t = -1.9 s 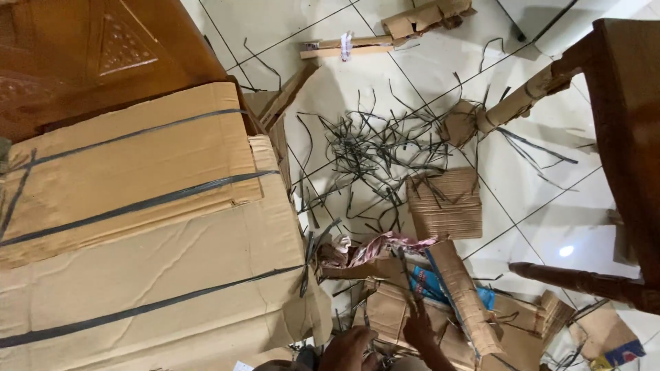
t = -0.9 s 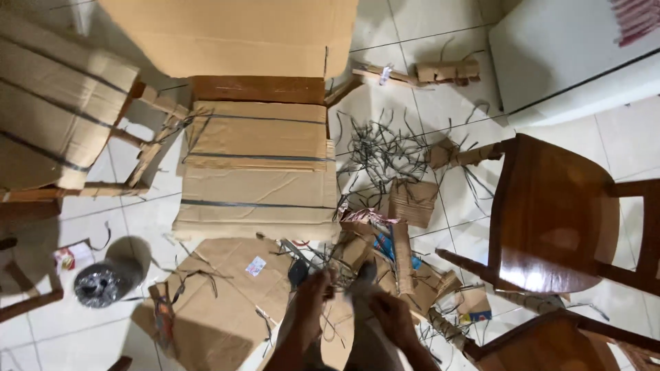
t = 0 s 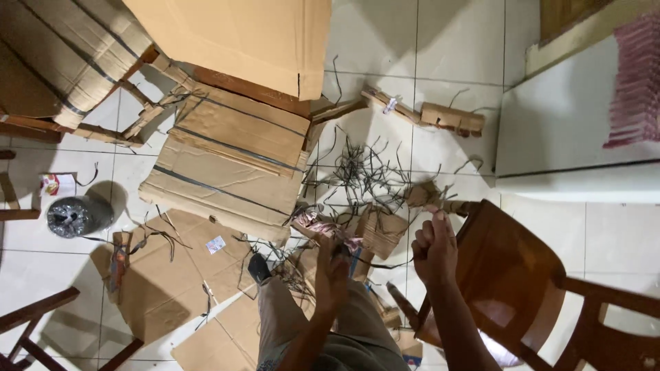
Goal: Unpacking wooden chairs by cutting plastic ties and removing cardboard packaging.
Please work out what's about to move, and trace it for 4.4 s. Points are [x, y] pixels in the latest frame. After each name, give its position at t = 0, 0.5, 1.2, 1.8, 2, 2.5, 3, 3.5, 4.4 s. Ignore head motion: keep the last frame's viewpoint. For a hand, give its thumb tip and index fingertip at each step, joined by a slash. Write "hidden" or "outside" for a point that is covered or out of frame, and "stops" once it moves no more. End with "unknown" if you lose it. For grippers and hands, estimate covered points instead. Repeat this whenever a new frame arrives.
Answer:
short length of black plastic tie: [379, 265] [345, 246] [306, 193] [316, 197] [317, 210] [315, 217] [316, 222] [317, 218] [311, 229]
left hand: [346, 258]/[330, 235] [357, 261]/[364, 264] [285, 193]/[289, 193] [267, 194]/[276, 186] [265, 210]/[273, 203] [262, 220]/[267, 213] [248, 218]/[257, 211] [285, 218]/[296, 219] [294, 222]/[294, 227]
right hand: [436, 212]/[429, 215] [354, 216]/[342, 210] [322, 191]/[323, 197] [349, 194]/[357, 202] [350, 209]/[357, 212] [354, 218]/[359, 214] [362, 219]/[367, 225] [342, 213]/[343, 217] [333, 237]/[338, 235]

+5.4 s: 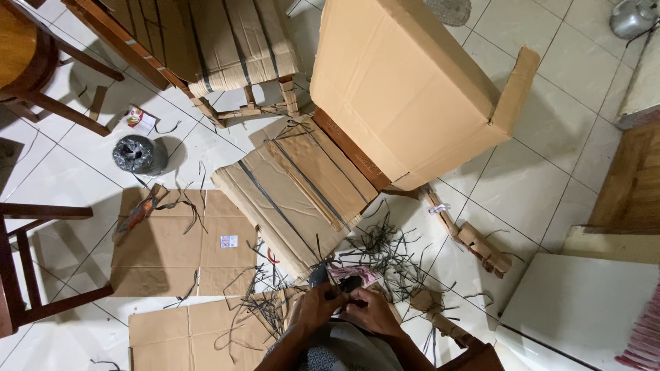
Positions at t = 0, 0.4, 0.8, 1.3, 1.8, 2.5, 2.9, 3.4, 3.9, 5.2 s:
short length of black plastic tie: [343, 295] [345, 294] [344, 289] [357, 286] [369, 294] [370, 294] [358, 287] [337, 280] [315, 277] [297, 294]
left hand: [347, 295]/[336, 301] [344, 291]/[339, 294] [340, 283]/[337, 291] [347, 273]/[348, 280] [372, 294]/[367, 300] [374, 291]/[365, 299] [359, 285]/[353, 293] [335, 286]/[335, 284] [307, 280]/[309, 281] [286, 299]/[281, 306]
right hand: [346, 306]/[348, 303] [349, 307]/[353, 308] [351, 304]/[353, 306] [365, 299]/[370, 300] [374, 301]/[378, 303] [373, 303]/[378, 300] [362, 300]/[366, 300] [340, 289]/[341, 289] [320, 287]/[320, 287] [302, 303]/[301, 307]

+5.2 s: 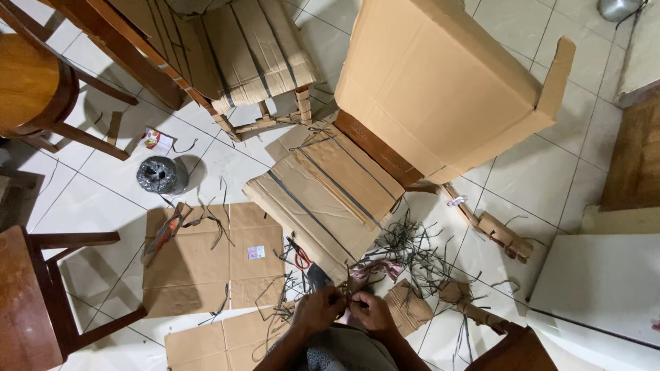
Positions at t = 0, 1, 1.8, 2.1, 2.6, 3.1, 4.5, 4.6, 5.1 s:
short length of black plastic tie: [349, 294] [349, 346] [324, 348] [300, 359] outside [341, 349] hidden hidden hidden
cardboard strip with blue print: hidden [368, 340] [368, 340] [368, 340] [368, 340] [368, 340] [368, 340] [368, 340] [351, 325]
left hand: [342, 299]/[337, 307] [343, 352]/[341, 355] [306, 324]/[306, 321] [303, 324]/[301, 322] [324, 362]/[321, 362] [351, 328]/[353, 323] [391, 317]/[400, 304] stops
right hand: [352, 302]/[351, 307] [351, 356]/[350, 359] outside outside outside outside [434, 341]/[436, 342] [425, 339]/[424, 337] [368, 320]/[368, 320]

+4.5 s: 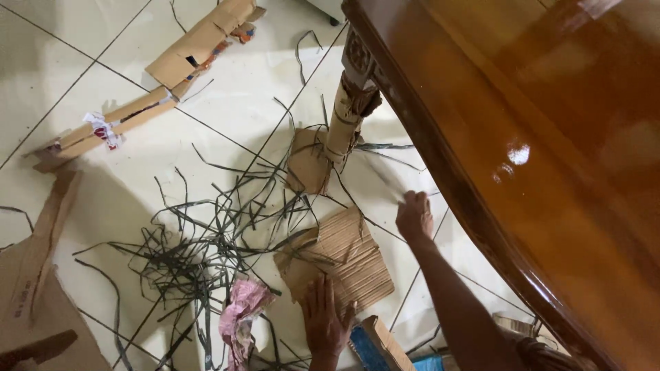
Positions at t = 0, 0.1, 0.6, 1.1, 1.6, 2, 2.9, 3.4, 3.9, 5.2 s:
cardboard strip with blue print: [384, 347] [384, 347] outside outside outside outside stops
left hand: [354, 303]/[328, 278] [354, 302]/[328, 278] [350, 306]/[329, 276] outside outside outside unknown
right hand: [402, 205]/[405, 200] [399, 220]/[396, 222] [360, 341]/[360, 335] outside outside outside outside outside outside outside

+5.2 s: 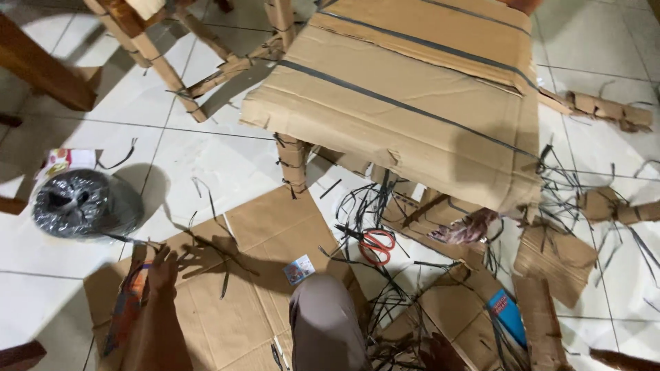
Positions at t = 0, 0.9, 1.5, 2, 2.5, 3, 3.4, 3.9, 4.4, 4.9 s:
red-handled scissors: [371, 242] [371, 242] [371, 242] [371, 242] [371, 242] [376, 249] [394, 280] [397, 288] stops
long black plastic twine strand: [134, 241] [373, 284] [408, 281] [393, 274] [338, 258] [334, 260] [337, 259] [338, 255] [357, 249] [379, 223]
left hand: [177, 250]/[171, 245] [409, 300]/[408, 292] [329, 260]/[336, 258] [341, 260]/[346, 257] [353, 262]/[365, 268] [347, 264]/[355, 262] [348, 262]/[358, 264] [343, 252]/[354, 254] [358, 248]/[370, 251] [284, 201]/[295, 200]
right hand: outside/[416, 368] [410, 308]/[406, 290] [496, 305]/[491, 309] [482, 297]/[474, 280] [406, 258]/[405, 243] [389, 275]/[379, 246] [406, 298]/[406, 281] [387, 304]/[374, 301] [389, 284]/[398, 248] [488, 232]/[489, 229]

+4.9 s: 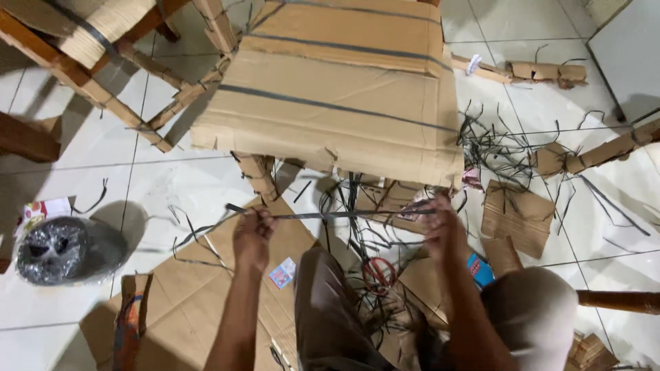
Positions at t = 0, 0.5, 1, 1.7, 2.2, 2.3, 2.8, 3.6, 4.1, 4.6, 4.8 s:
long black plastic twine strand: [345, 214] [487, 149] [417, 89] [415, 122] [380, 120] [372, 117] [346, 116] [267, 87] [263, 74] [242, 87] [238, 90]
left hand: [252, 211]/[262, 209] [204, 155]/[200, 149] [178, 89]/[183, 88] [185, 121]/[189, 120] [207, 154]/[211, 149] [214, 155]/[215, 152] [192, 74]/[194, 72] [266, 93]/[265, 80] [256, 85]/[248, 61] [206, 94]/[212, 98] [204, 103]/[210, 108]
right hand: [436, 202]/[437, 200] [520, 132]/[539, 135] [415, 105]/[407, 111] [358, 93]/[355, 96] [310, 88]/[304, 93] [295, 89]/[291, 97] [276, 95]/[271, 100] [281, 89]/[277, 101] [277, 79]/[273, 90] [280, 73]/[275, 84] [283, 75]/[278, 84]

